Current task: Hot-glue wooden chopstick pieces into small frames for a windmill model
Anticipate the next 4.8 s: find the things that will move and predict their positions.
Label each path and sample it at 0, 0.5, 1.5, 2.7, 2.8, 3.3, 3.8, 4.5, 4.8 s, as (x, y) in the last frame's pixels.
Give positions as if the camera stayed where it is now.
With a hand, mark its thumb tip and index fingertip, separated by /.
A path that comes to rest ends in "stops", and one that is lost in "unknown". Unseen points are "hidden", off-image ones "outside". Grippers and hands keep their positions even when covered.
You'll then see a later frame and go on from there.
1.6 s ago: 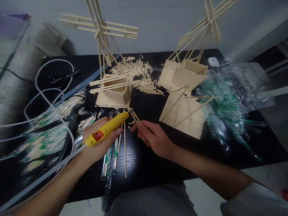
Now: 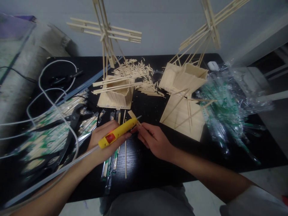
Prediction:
yellow hot glue gun: (118, 133) (105, 124) (112, 132) (113, 131) (111, 131) (113, 131) (116, 132) (107, 129) (113, 133)
narrow wooden chopstick frame: (142, 128) (143, 131) (147, 133) (145, 132) (145, 133) (145, 133) (145, 134) stops
left hand: (127, 131)/(119, 138) (117, 123)/(110, 133) (122, 130)/(119, 134) (124, 130)/(119, 137) (124, 130)/(118, 137) (125, 130)/(117, 139) (126, 131)/(117, 140) (120, 129)/(116, 135) (125, 134)/(121, 136)
right hand: (136, 125)/(133, 136) (136, 124)/(134, 135) (140, 123)/(149, 136) (139, 124)/(145, 138) (139, 124)/(145, 138) (139, 125)/(144, 138) (140, 124)/(145, 138) (140, 122)/(145, 138) (140, 123)/(141, 143)

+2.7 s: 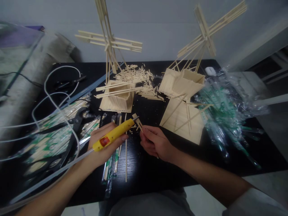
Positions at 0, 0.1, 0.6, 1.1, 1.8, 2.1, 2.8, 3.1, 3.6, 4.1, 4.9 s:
yellow hot glue gun: (114, 134) (113, 134) (114, 133) (117, 135) (109, 132) (115, 136) (117, 138) (117, 136) (100, 120) (100, 121) (103, 125)
narrow wooden chopstick frame: (145, 135) (145, 136) (146, 136) (146, 137) (147, 137) (147, 138) (146, 137) (146, 136) (143, 141) (140, 143) (138, 145)
left hand: (125, 133)/(120, 140) (125, 133)/(119, 140) (126, 133)/(118, 142) (126, 134)/(118, 143) (121, 132)/(117, 137) (126, 137)/(122, 139) (128, 138)/(122, 143) (128, 136)/(120, 144) (116, 121)/(116, 125) (120, 124)/(114, 129) (126, 133)/(114, 127)
right hand: (140, 127)/(145, 141) (140, 127)/(145, 141) (140, 128)/(145, 141) (140, 127)/(145, 141) (140, 125)/(145, 141) (141, 127)/(141, 145) (136, 132)/(138, 145) (136, 132)/(138, 146) (137, 133)/(135, 154) (134, 142)/(130, 149) (133, 142)/(129, 153)

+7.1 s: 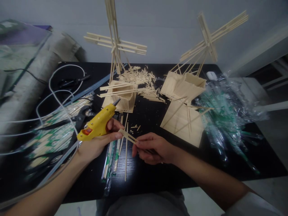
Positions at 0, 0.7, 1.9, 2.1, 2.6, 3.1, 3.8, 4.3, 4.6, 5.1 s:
yellow hot glue gun: (99, 123) (100, 124) (101, 120) (101, 119) (102, 119) (104, 119) stops
left hand: (123, 132)/(110, 131) (127, 135)/(111, 133) (123, 127)/(110, 129) (123, 127)/(110, 128) (123, 127)/(112, 128) (124, 129)/(114, 126) (125, 127)/(115, 127) (125, 126)/(115, 126) (125, 127)/(114, 127) (124, 128)/(115, 127)
right hand: (135, 144)/(135, 155) (135, 144)/(135, 155) (133, 138)/(132, 149) (134, 139)/(132, 148) (133, 139)/(133, 148) (136, 137)/(136, 148) (136, 136)/(137, 146) (133, 137)/(136, 148) (134, 138)/(136, 149) (136, 139)/(139, 147)

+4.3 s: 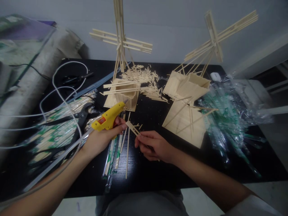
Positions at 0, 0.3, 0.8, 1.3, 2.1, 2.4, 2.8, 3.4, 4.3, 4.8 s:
yellow hot glue gun: (108, 117) (108, 117) (108, 117) (101, 112) (105, 116) (107, 122) (109, 122) (110, 121) (113, 119) (115, 120)
left hand: (128, 125)/(118, 124) (127, 125)/(117, 125) (126, 127)/(118, 125) (120, 119)/(112, 118) (128, 122)/(117, 123) (130, 125)/(117, 127) (127, 124)/(118, 127) (126, 124)/(119, 126) (129, 124)/(121, 124) (126, 124)/(120, 126)
right hand: (136, 135)/(138, 147) (136, 136)/(138, 147) (138, 137)/(142, 146) (140, 132)/(146, 141) (138, 134)/(143, 146) (137, 134)/(144, 149) (138, 135)/(143, 148) (138, 134)/(144, 145) (139, 133)/(145, 143) (138, 133)/(146, 141)

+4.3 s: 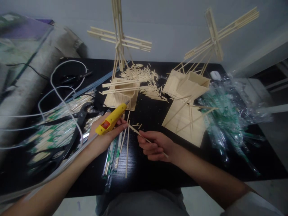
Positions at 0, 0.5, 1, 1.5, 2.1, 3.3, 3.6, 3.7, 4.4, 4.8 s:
right hand: (138, 133)/(144, 142) (138, 132)/(145, 141) (138, 133)/(144, 141) (138, 132)/(145, 140) (136, 131)/(141, 143) (134, 132)/(138, 145) (133, 133)/(138, 146) (133, 133)/(137, 146) (135, 133)/(140, 145) (136, 131)/(140, 143)

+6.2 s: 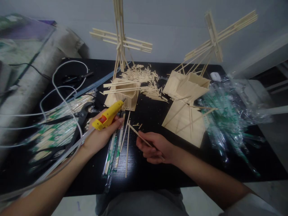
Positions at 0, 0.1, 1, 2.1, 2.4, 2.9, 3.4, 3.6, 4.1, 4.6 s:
yellow hot glue gun: (108, 115) (110, 116) (98, 110) (110, 122) (113, 124) (110, 121) stops
narrow wooden chopstick frame: (146, 141) (146, 141) (137, 129) (146, 156) (143, 161) (139, 155) (137, 148) (137, 146) stops
left hand: (125, 119)/(117, 120) (126, 120)/(117, 120) (117, 111)/(111, 114) (131, 129)/(125, 123) (134, 136)/(121, 133) (132, 129)/(122, 128) (133, 132)/(125, 128) (132, 130)/(120, 132) stops
right hand: (136, 130)/(140, 146) (136, 130)/(140, 147) (143, 126)/(137, 127) (139, 139)/(136, 137) (134, 146)/(136, 142) (133, 148)/(133, 148) (130, 151)/(134, 146) (129, 149)/(134, 144) stops

